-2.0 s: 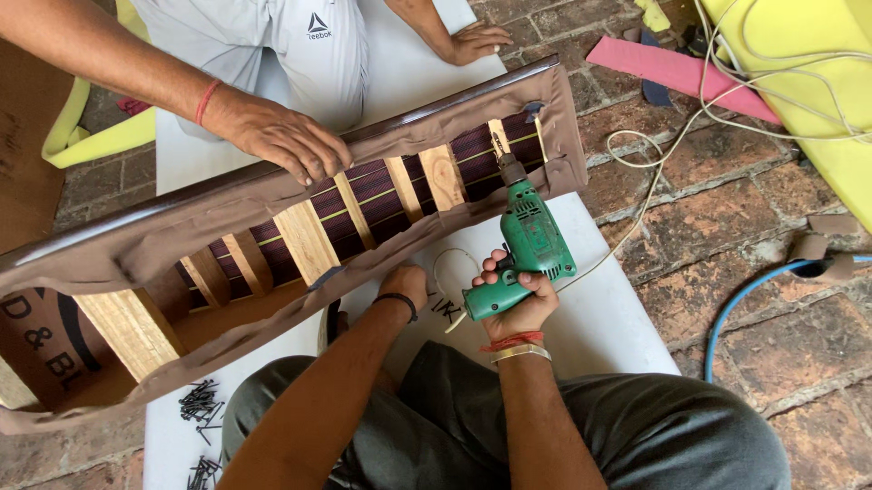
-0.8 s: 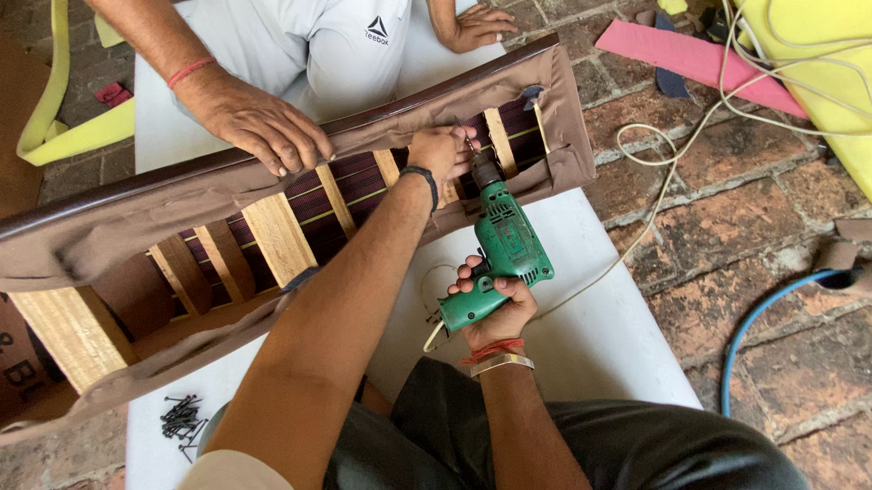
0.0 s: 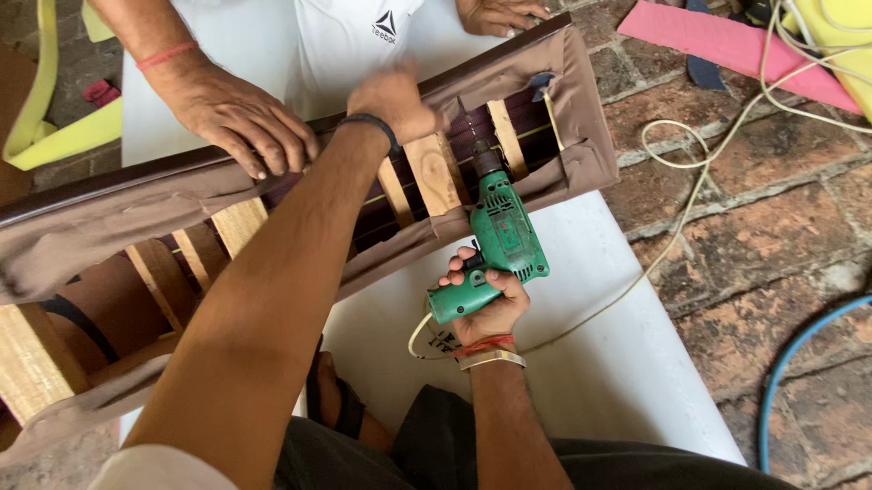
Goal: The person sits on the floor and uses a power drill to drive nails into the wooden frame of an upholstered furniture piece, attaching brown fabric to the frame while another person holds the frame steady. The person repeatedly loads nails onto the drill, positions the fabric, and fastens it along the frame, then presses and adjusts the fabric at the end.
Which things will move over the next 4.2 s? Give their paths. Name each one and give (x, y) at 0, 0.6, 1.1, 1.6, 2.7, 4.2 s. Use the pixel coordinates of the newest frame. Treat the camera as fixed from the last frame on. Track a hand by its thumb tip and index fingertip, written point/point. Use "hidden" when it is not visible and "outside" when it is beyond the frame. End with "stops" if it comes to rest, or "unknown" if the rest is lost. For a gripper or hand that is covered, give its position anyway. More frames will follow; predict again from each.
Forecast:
green power drill: (503, 234) (499, 229) (483, 215) (496, 212) (568, 218) (455, 270)
wooden frame upholstered in brown fabric: (252, 234) (252, 251) (249, 239) (260, 261) (273, 242) (273, 242)
left hand: (441, 102)/(408, 37) (419, 131)/(404, 103) (400, 129)/(402, 95) (403, 125)/(401, 94) (443, 302)/(449, 300) (341, 141)/(349, 138)
right hand: (494, 274)/(468, 251) (487, 270)/(459, 251) (462, 265)/(455, 230) (480, 264)/(458, 234) (550, 281)/(515, 245) (466, 332)/(425, 304)

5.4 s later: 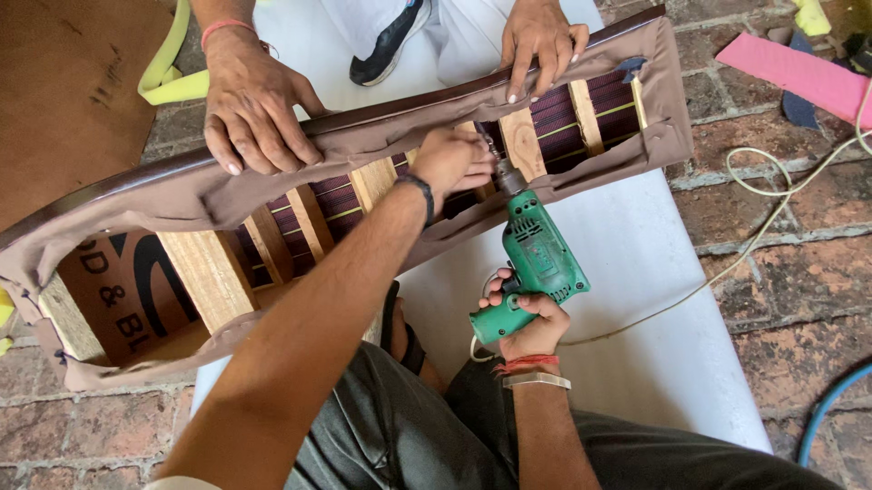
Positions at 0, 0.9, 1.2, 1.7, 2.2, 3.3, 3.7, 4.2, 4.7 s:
green power drill: (538, 252) (532, 251) (525, 243) (514, 238) (510, 230) (642, 213) (668, 163) (557, 219) (496, 272)
wooden frame upholstered in brown fabric: (357, 201) (370, 210) (378, 218) (382, 220) (384, 230) (417, 163) stops
black nail: hidden hidden hidden hidden hidden (484, 303) (465, 265) (439, 215) (412, 162)
left hand: (480, 146)/(487, 144) (454, 124)/(427, 106) (422, 123)/(417, 115) (424, 120)/(419, 114) (424, 131)/(422, 125) (484, 190)/(471, 194) (493, 299)/(488, 285) (472, 242)/(471, 236) (413, 144)/(425, 149)
right hand: (527, 302)/(507, 272) (521, 299)/(500, 270) (516, 287)/(494, 262) (503, 278)/(481, 255) (501, 272)/(480, 254) (624, 274)/(585, 242) (666, 208)/(633, 196) (557, 281)/(567, 249) (507, 308)/(521, 268)

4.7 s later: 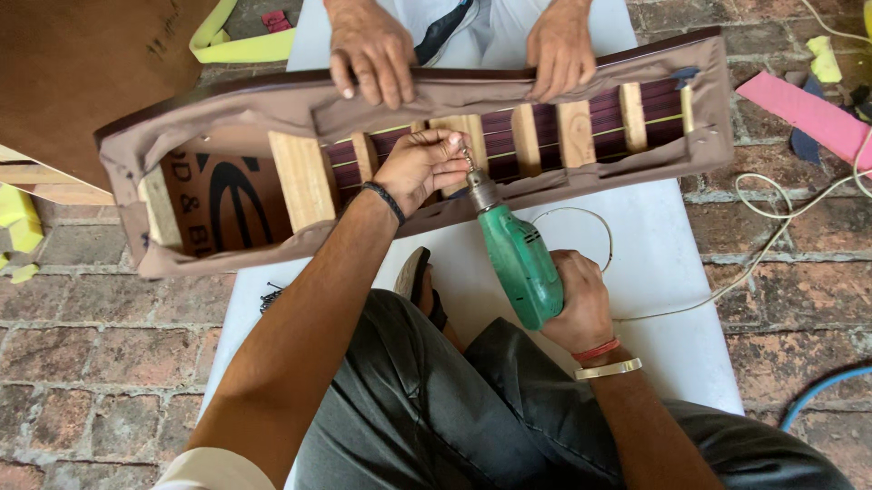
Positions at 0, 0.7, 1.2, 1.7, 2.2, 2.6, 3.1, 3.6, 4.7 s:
green power drill: (519, 261) (545, 261) (555, 265) (568, 245) (552, 236) (552, 243) (557, 239) (561, 227) (564, 213)
black nail: (462, 148) (482, 144) (490, 158) (536, 128) (522, 137) (524, 127) (534, 127) (481, 120) hidden
left hand: (457, 134)/(465, 140) (471, 131)/(480, 139) (484, 141)/(484, 152) (538, 106)/(539, 125) (514, 121)/(527, 127) (511, 112)/(531, 130) (524, 110)/(537, 121) (466, 128)/(503, 112) (338, 312)/(350, 303)
right hand: (525, 296)/(544, 260) (553, 297)/(562, 266) (557, 296)/(579, 265) (573, 283)/(588, 255) (554, 272)/(575, 243) (551, 274)/(570, 248) (556, 270)/(576, 249) (567, 266)/(582, 238) (583, 254)/(594, 246)

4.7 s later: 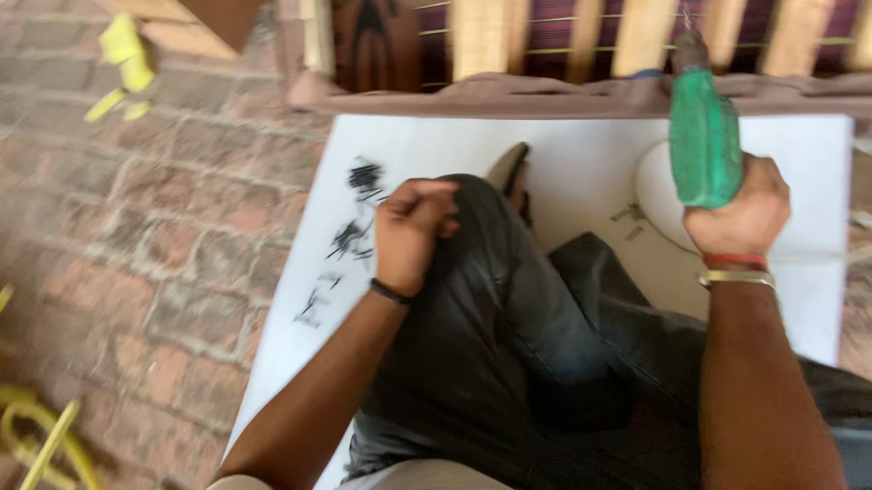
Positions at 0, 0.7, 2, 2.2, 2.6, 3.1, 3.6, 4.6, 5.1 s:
green power drill: (703, 136) (722, 135) (680, 163) (683, 160) (677, 159) (646, 151) (650, 139) (660, 125) (665, 122)
wooden frame upholstered in brown fabric: (606, 34) (606, 34) (606, 34) (606, 34) (605, 33) (585, 34) (590, 35) (596, 56) (600, 53)
black nail: hidden hidden outside (670, 6) (684, 12) outside outside hidden hidden
left hand: (435, 199)/(446, 193) (596, 220)/(591, 217) outside outside outside outside outside outside outside
right hand: (712, 189)/(729, 181) (707, 185)/(738, 163) (669, 202)/(699, 174) (674, 202)/(703, 174) (662, 207)/(689, 184) (643, 194)/(669, 166) (644, 179)/(674, 157) (660, 150)/(694, 131) (667, 138)/(690, 129)

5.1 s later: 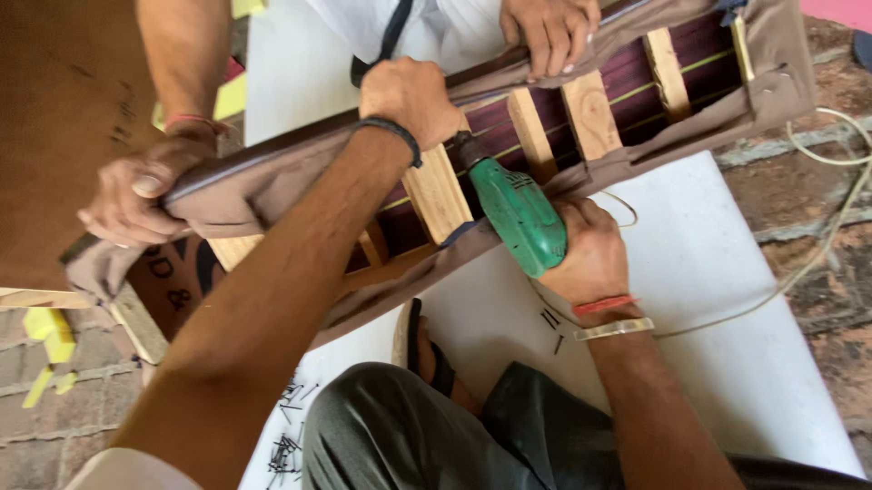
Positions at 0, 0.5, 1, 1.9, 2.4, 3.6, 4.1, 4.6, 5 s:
green power drill: (516, 215) (528, 202) (606, 180) (477, 276) (489, 273) (511, 244) (500, 222) (501, 221) (489, 211)
wooden frame upholstered in brown fabric: (425, 185) (426, 185) (407, 173) (407, 173) (407, 173) (456, 134) (446, 143) stops
black nail: hidden hidden hidden (364, 139) (377, 157) (414, 123) (419, 101) hidden hidden
left hand: (451, 116)/(428, 99) (446, 111)/(442, 81) (553, 289)/(557, 288) (347, 126)/(370, 127) (361, 145)/(381, 148) (367, 84)/(365, 56) (355, 94)/(358, 77) (380, 82)/(375, 69) (379, 89)/(375, 80)
right hand: (526, 228)/(542, 212) (565, 232)/(572, 203) (612, 237)/(626, 203) (491, 307)/(493, 265) (499, 307)/(504, 268) (534, 286)/(542, 251) (518, 262)/(530, 231) (501, 251)/(531, 225) (495, 241)/(516, 206)

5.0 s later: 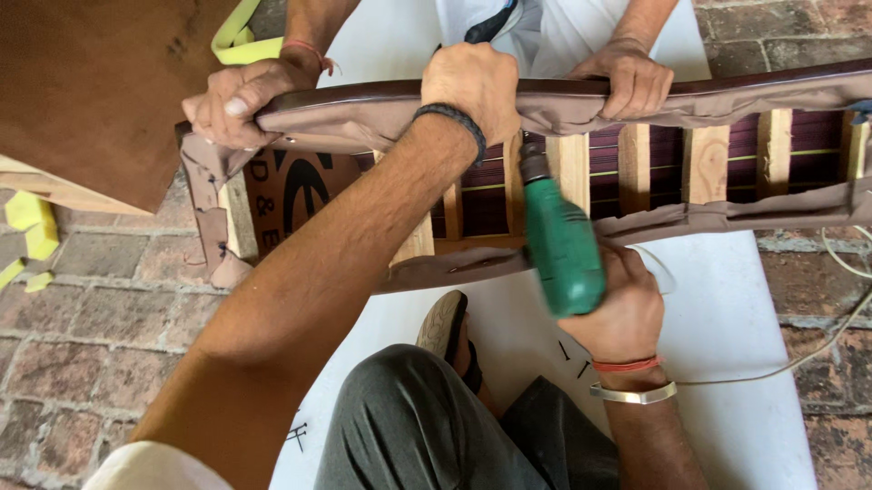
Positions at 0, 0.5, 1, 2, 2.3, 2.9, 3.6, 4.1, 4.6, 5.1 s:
green power drill: (561, 245) (565, 234) (670, 258) (553, 286) (560, 287) (566, 272) (517, 248) (504, 241) (481, 219) (480, 218)
black nail: (583, 369) hidden hidden (444, 158) (447, 172) (468, 146) (449, 129) (442, 128) hidden hidden
left hand: (491, 101)/(486, 92) (503, 122)/(494, 99) (574, 339)/(558, 332) (430, 139)/(437, 130) (441, 147)/(433, 128) (464, 158)/(449, 143) (424, 100)/(420, 79) (431, 79)/(425, 69) stops
right hand: (559, 274)/(590, 248) (586, 269)/(611, 248) (677, 303)/(703, 288) (568, 314)/(582, 277) (576, 316)/(588, 277) (589, 310)/(599, 280) (548, 287)/(553, 259) (526, 283)/(541, 258) (500, 248)/(531, 236) (504, 262)/(519, 242)

